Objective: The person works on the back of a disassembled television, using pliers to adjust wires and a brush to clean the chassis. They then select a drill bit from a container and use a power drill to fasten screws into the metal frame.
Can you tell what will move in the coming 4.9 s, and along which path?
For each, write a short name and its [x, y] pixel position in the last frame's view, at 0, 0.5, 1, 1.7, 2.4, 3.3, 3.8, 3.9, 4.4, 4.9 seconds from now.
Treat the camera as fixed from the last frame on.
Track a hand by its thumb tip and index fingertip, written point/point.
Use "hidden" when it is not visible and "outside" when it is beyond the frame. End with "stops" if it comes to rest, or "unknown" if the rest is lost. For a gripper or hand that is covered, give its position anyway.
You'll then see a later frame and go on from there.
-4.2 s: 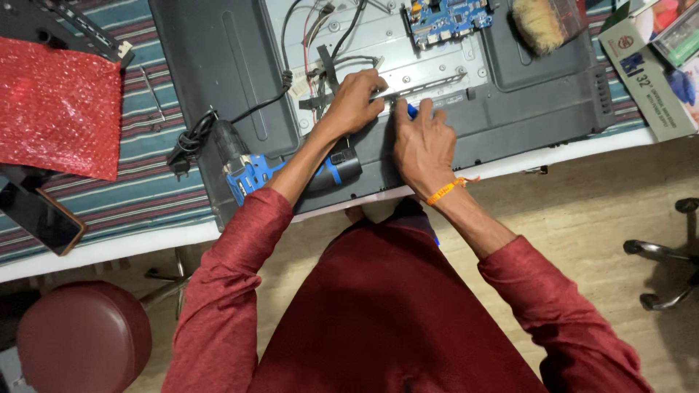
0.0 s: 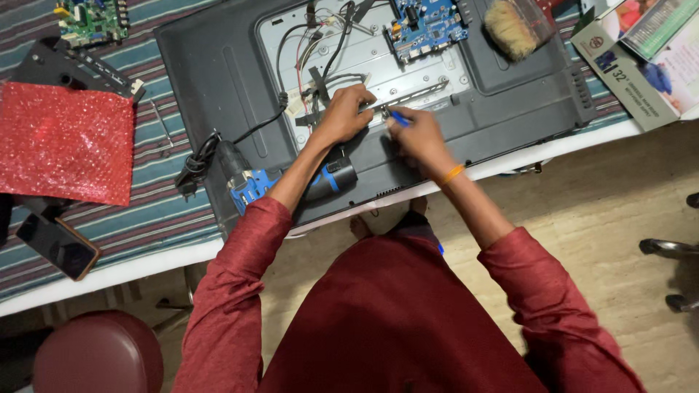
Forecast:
blue-handled cutting pliers: [400, 119] [396, 118] [397, 118] [397, 122] [395, 120] [389, 129] [394, 134] [394, 127] [398, 125] [392, 116]
right hand: [392, 127]/[393, 109] [389, 129]/[391, 105] [395, 135]/[391, 106] [392, 134]/[390, 114] [390, 126]/[396, 116] [389, 116]/[382, 115] [392, 114]/[385, 119] [394, 110]/[386, 116] [392, 120]/[390, 121] [385, 124]/[389, 116]

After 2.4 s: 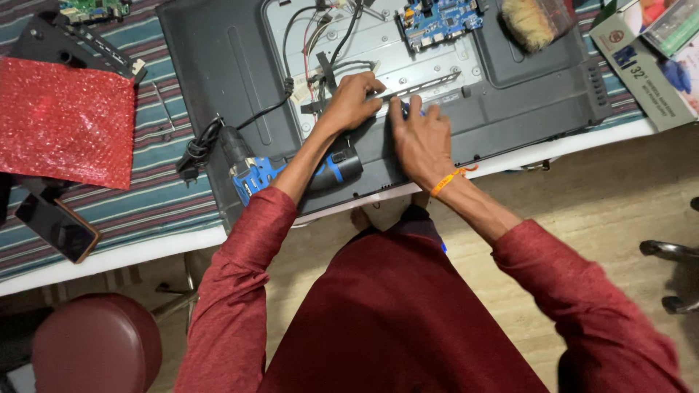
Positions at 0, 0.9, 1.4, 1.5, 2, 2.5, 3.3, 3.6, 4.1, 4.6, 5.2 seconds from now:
blue-handled cutting pliers: [405, 111] [398, 121] [403, 126] [403, 119] [407, 117] [402, 108] [406, 126] [396, 115] [398, 122] [406, 127] [408, 121]
right hand: [400, 118]/[405, 107] [399, 107]/[391, 106] [402, 106]/[394, 111] [404, 101]/[396, 107] [402, 111]/[399, 112] [394, 115]/[399, 107] [402, 103]/[398, 112] [401, 116]/[404, 110] [397, 109]/[391, 112] [399, 110]/[393, 112] [392, 115]/[391, 116]

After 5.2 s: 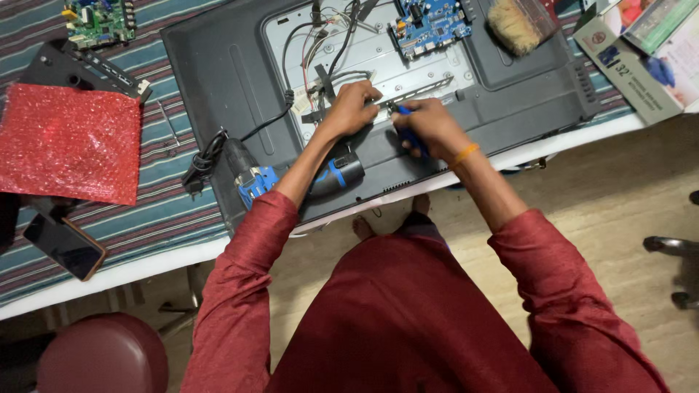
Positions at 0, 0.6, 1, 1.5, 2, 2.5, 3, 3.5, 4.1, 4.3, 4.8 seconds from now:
blue-handled cutting pliers: [408, 124] [405, 113] [398, 112] [398, 116] [405, 128] [409, 131] [398, 116] [422, 121] [422, 119] [408, 130] [419, 123]

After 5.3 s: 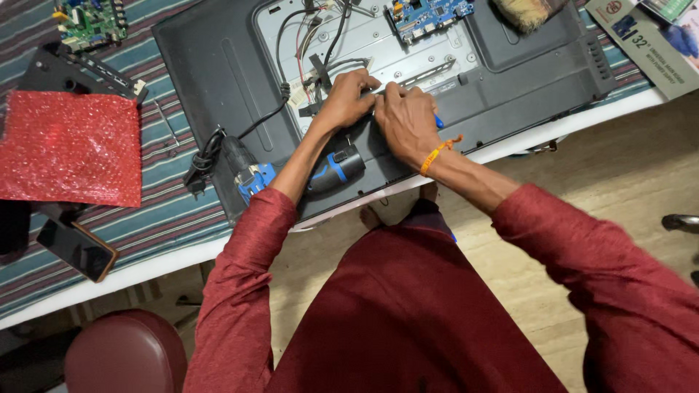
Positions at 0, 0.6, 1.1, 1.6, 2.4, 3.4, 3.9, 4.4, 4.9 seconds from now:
blue-handled cutting pliers: [417, 110] [422, 117] [408, 132] [416, 133] hidden [584, 214] [585, 195] [606, 193] [570, 185]
left hand: [374, 98]/[377, 84] [375, 98]/[377, 86] [375, 97]/[377, 84] [375, 98]/[378, 85] [392, 100]/[389, 96] [425, 141]/[428, 152] [429, 150]/[434, 154] [444, 155]/[444, 158] [431, 134]/[435, 153]
right hand: [390, 110]/[393, 103] [391, 113]/[394, 105] [390, 107]/[394, 108] [394, 94]/[391, 101] [432, 154]/[447, 127] [431, 190]/[434, 162] [445, 190]/[435, 172] [468, 191]/[441, 176] [461, 192]/[434, 179]

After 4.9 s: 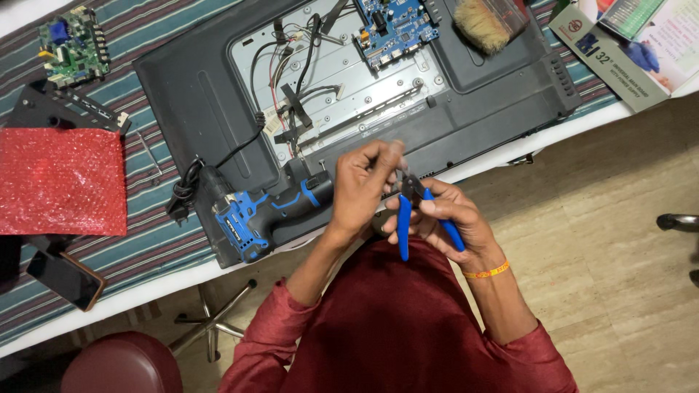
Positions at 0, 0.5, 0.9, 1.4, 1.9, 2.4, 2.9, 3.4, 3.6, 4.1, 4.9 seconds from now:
blue-handled cutting pliers: [422, 213] [441, 205] [450, 192] [471, 106] [501, 83] stops
red-handled paintbrush: [494, 17] [494, 17] [494, 17] [494, 17] outside [387, 124] [342, 66] [343, 69] [462, 26] outside [539, 36]
left hand: [395, 147]/[402, 165] [423, 174]/[425, 171] [420, 177]/[413, 182] [408, 166]/[397, 168] [348, 121]/[341, 108] [346, 124]/[344, 115] [345, 125]/[340, 117] [347, 126]/[330, 118] [344, 127]/[328, 121] [345, 123]/[326, 117] [340, 89]/[334, 84]
right hand: [429, 202]/[404, 190] [457, 198]/[423, 181] [444, 208]/[449, 188] [458, 115]/[471, 98] outside [389, 141]/[363, 130] [355, 84]/[355, 63] [352, 93]/[353, 72] [462, 52]/[455, 26] outside [526, 29]/[539, 12]

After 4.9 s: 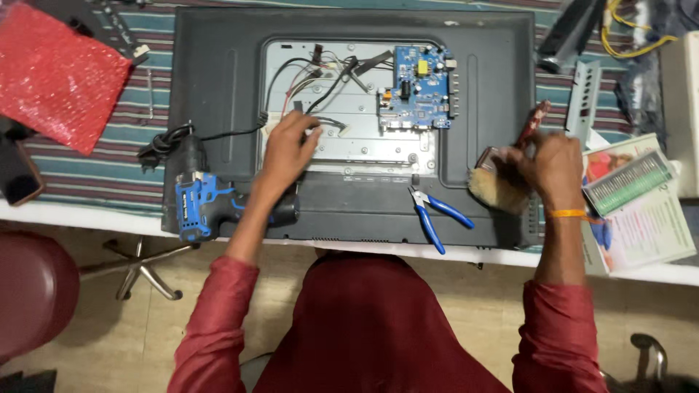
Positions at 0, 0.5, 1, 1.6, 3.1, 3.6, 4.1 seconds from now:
red-handled paintbrush: [511, 166] [520, 152] stops
blue circuit board: [419, 88] [413, 80] [394, 97] [391, 102] [387, 104] [396, 108] [413, 88]
left hand: [318, 131]/[316, 124] [377, 92]/[372, 99] [358, 109]/[348, 112] [355, 116]/[346, 120] [346, 150]/[354, 132] [355, 158]/[358, 139] [346, 156]/[346, 144]
right hand: [506, 153]/[524, 144] [437, 88]/[449, 73] [419, 114]/[431, 94] [418, 120]/[430, 96] [416, 119]/[425, 108] [422, 123]/[438, 101] [451, 95]/[465, 81]

